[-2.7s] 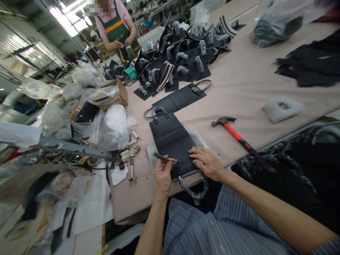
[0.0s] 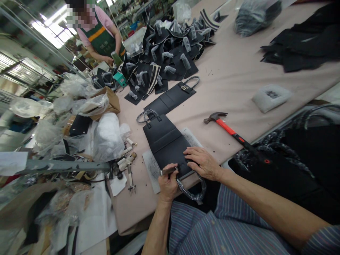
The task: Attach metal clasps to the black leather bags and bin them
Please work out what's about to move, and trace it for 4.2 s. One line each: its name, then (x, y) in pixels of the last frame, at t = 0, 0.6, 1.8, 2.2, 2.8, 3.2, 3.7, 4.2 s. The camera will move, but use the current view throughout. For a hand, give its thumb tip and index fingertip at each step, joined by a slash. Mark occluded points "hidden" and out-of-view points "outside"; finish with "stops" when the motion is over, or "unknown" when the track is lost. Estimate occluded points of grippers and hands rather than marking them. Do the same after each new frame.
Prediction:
claw hammer with red and black handle: (232, 132) (232, 132) (209, 144) (225, 155) (208, 143) (189, 143) stops
flat metal pronged punch: (169, 171) (173, 169) (173, 166) (174, 166) (173, 166) (173, 166) (161, 168) (170, 168)
left hand: (175, 170)/(176, 166) (177, 170)/(179, 167) (177, 171)/(178, 169) (177, 172)/(178, 170) (177, 172)/(178, 170) (177, 170)/(177, 163) (168, 167)/(169, 164) (177, 168)/(178, 164)
right hand: (188, 164)/(183, 160) (189, 164)/(184, 161) (206, 161)/(211, 161) (213, 170)/(216, 171) (212, 155)/(222, 158) (186, 153)/(191, 148) stops

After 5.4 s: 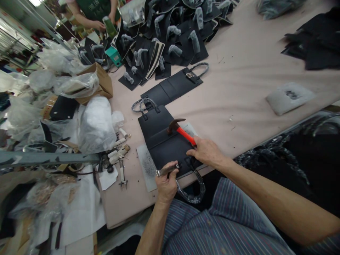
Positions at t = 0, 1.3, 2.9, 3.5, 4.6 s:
flat metal pronged punch: (167, 170) (173, 168) (179, 172) (178, 168) (123, 173)
left hand: (175, 168)/(176, 164) (178, 167)/(180, 163) (180, 169)/(183, 167) (182, 168)/(182, 164) (128, 179)/(127, 180)

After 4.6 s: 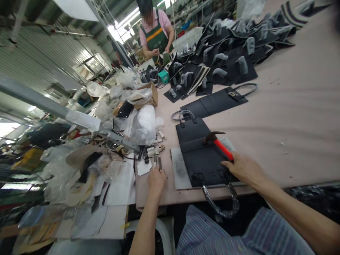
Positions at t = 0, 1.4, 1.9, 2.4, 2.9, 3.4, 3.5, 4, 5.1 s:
thin metal hole punch: hidden (166, 161) (198, 164) (203, 169) (203, 168) (202, 168) (202, 168) (177, 159) (172, 162)
left hand: (162, 170)/(160, 172) (166, 158)/(166, 157) (203, 165)/(199, 164) (206, 169)/(206, 169) (205, 169)/(206, 168) (205, 169)/(206, 169) (205, 169)/(205, 169) (182, 160)/(179, 160) (160, 168)/(156, 172)

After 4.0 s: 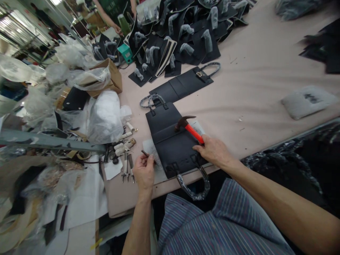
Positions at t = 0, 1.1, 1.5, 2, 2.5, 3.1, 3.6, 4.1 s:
flat metal pronged punch: (131, 165) (131, 165) (133, 165) (128, 165) (131, 167) (174, 162) (175, 160) (177, 161)
left hand: (152, 155)/(150, 156) (131, 168)/(127, 173) (133, 169)/(130, 172) (131, 163)/(127, 163) (137, 167)/(132, 165) (181, 162)/(178, 159) (181, 161)/(177, 159) (182, 162)/(180, 159)

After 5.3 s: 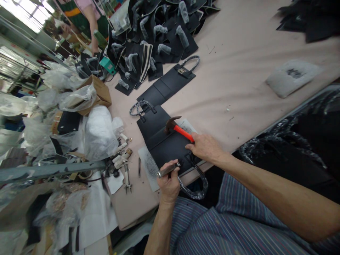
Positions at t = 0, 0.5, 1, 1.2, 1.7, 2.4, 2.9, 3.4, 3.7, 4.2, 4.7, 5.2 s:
claw hammer with red and black handle: (189, 137) (189, 137) (189, 137) (190, 137) (195, 140) (199, 143) (239, 165) (223, 174) (253, 157) (192, 141) (187, 139) (187, 140)
flat metal pronged punch: (169, 169) (173, 168) (176, 164) (174, 165) (169, 167) (176, 166) (175, 165) (175, 165) (175, 164) (176, 165) (177, 165) (145, 173)
left hand: (176, 167)/(173, 165) (178, 166)/(180, 162) (180, 164)/(182, 161) (179, 164)/(180, 161) (176, 166)/(178, 162) (179, 167)/(181, 163) (179, 167)/(180, 163) (179, 167)/(181, 164) (179, 167)/(181, 164) (179, 167)/(181, 164) (182, 168)/(184, 165) (155, 171)/(154, 168)
right hand: (187, 145)/(192, 141) (187, 146)/(192, 141) (187, 145)/(191, 141) (188, 142)/(192, 143) (192, 146)/(196, 144) (199, 147)/(206, 153) (233, 190)/(243, 194) (235, 183)/(248, 187) (239, 184)/(252, 185) (190, 149)/(196, 148) (186, 148)/(190, 144) (186, 148)/(191, 145)

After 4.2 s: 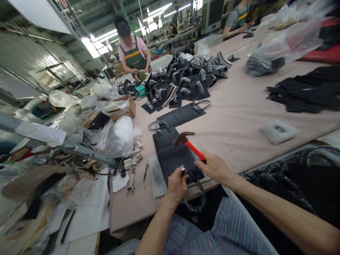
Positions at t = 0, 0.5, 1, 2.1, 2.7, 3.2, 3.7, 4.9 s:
flat metal pronged punch: (183, 171) (184, 170) (158, 170) (154, 167) (136, 174) hidden hidden (139, 177)
thin metal hole punch: (146, 173) (146, 173) (146, 173) (146, 173) (146, 173) (146, 173) (145, 166) (177, 173)
left hand: (184, 175)/(186, 173) (187, 176)/(189, 174) (164, 172)/(163, 171) (160, 171)/(158, 170) (136, 182)/(135, 183) (144, 174)/(143, 175) (152, 165)/(151, 167) (179, 173)/(181, 172)

